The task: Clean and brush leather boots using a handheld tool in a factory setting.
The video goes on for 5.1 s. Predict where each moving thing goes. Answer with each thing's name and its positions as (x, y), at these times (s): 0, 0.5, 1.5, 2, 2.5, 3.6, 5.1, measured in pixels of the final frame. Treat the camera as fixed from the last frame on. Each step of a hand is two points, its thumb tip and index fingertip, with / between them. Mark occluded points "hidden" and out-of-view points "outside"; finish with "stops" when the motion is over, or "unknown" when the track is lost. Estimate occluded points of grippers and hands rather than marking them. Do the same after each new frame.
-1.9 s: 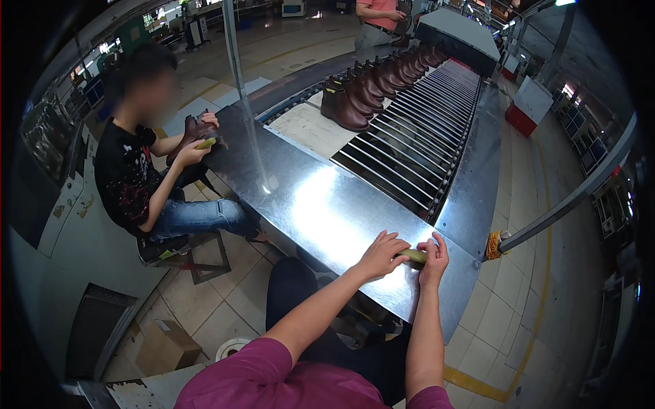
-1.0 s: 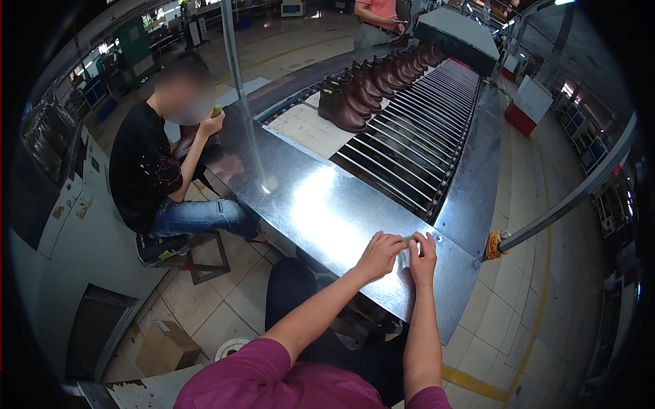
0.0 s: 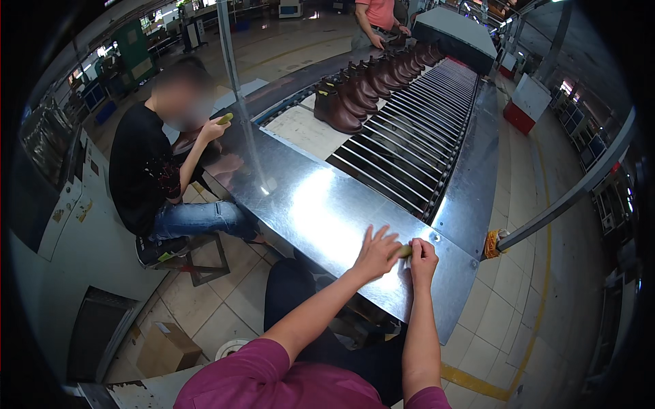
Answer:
olive-green stick tool: (405, 251) (403, 240) (410, 244) (408, 251) (411, 246) (413, 235) (389, 250)
left hand: (400, 258)/(401, 246) (395, 251)/(403, 240) (402, 261)/(410, 249) (401, 252)/(403, 240) (401, 257)/(410, 245) (399, 247)/(403, 234) (386, 231)/(394, 221)
right hand: (417, 243)/(416, 240) (415, 241)/(417, 236) (417, 241)/(417, 235) (421, 239)/(422, 235) (419, 239)/(419, 233) (425, 237)/(425, 232) (398, 251)/(398, 236)

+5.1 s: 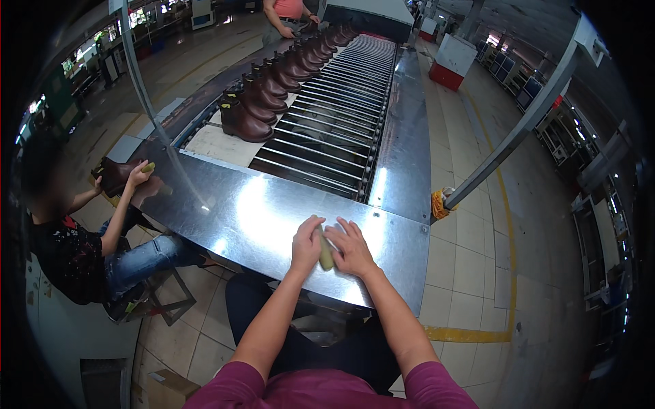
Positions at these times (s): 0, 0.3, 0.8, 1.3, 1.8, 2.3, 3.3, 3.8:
olive-green stick tool: (323, 249) (317, 257) (342, 243) stops
brown leather ankle boot: (244, 123) (244, 123) (244, 123) (244, 123) (244, 123) (242, 129) (280, 252) (269, 302)
left hand: (316, 230)/(322, 219) (319, 225)/(323, 216) (329, 231)/(331, 223) (315, 220)/(318, 214) (257, 154)/(257, 152) (245, 110)/(211, 117) (251, 256)/(276, 246) (261, 317)/(253, 295)
right hand: (334, 248)/(328, 233) (324, 267)/(316, 242) (328, 248)/(336, 231) (331, 251)/(337, 234) (324, 254)/(329, 234) (322, 259)/(329, 239) (321, 247)/(330, 233) (321, 249)/(330, 235)

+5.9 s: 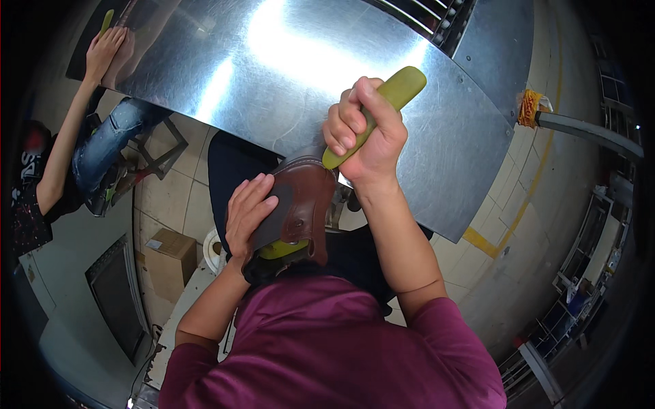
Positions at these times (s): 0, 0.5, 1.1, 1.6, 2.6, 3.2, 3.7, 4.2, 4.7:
olive-green stick tool: (374, 115) (400, 170) (387, 132) (396, 126) (486, 178) (470, 127) (389, 54) (241, 14) (197, 20)
brown leather ankle boot: (294, 213) (294, 218) (284, 214) (275, 200) (348, 168) (346, 167) (329, 156) (332, 150) (333, 147)
left hand: (289, 222)/(275, 196) (278, 219)/(274, 197) (293, 231)/(267, 197) (293, 225)/(256, 182) (335, 194)/(342, 162) (333, 189)/(347, 161) (340, 206)/(364, 176) (349, 201)/(375, 183) (355, 192)/(382, 174)
right hand: (368, 82)/(362, 101) (369, 139)/(367, 145) (397, 100)/(374, 100) (381, 97)/(365, 111) (488, 159)/(472, 151) (467, 105)/(451, 110) (352, 46)/(356, 62) (208, 31)/(230, 35) (171, 41)/(193, 43)

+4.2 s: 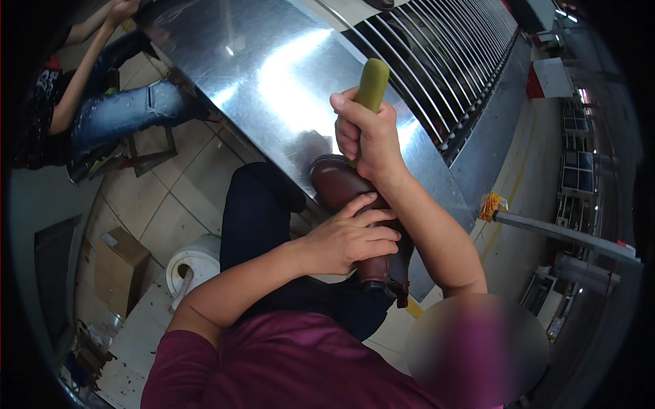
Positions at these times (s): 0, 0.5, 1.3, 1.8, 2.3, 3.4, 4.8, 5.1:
olive-green stick tool: (367, 102) (342, 85) (436, 248) (435, 250) (435, 225) (429, 186) (457, 156) (455, 167)
brown leather ankle boot: (365, 220) (366, 218) (391, 200) (380, 191) (371, 195) (390, 215) (399, 207) (398, 212)
left hand: (365, 259)/(394, 250) (370, 253)/(401, 245) (378, 275)/(377, 233) (383, 234)/(410, 190) (378, 225)/(418, 180) (412, 174)/(378, 209) (414, 189)/(383, 214) (413, 188)/(384, 214)
right hand: (340, 97)/(346, 108) (312, 83)/(318, 94) (441, 233)/(434, 222) (451, 239)/(443, 222) (451, 214)/(440, 209) (445, 170)/(435, 163) (458, 143)/(442, 152) (451, 154)/(442, 160)

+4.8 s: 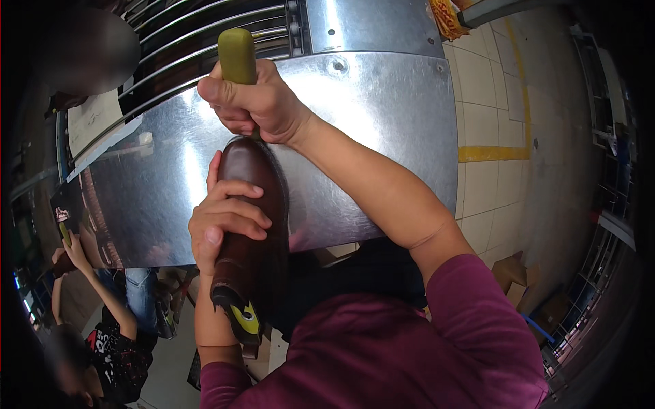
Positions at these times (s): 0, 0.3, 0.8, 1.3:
olive-green stick tool: (241, 74) (262, 82) (325, 68) (303, 73)
right hand: (201, 84)/(221, 103) (222, 98)/(235, 107) (284, 63)/(276, 67) (272, 49)/(271, 83)

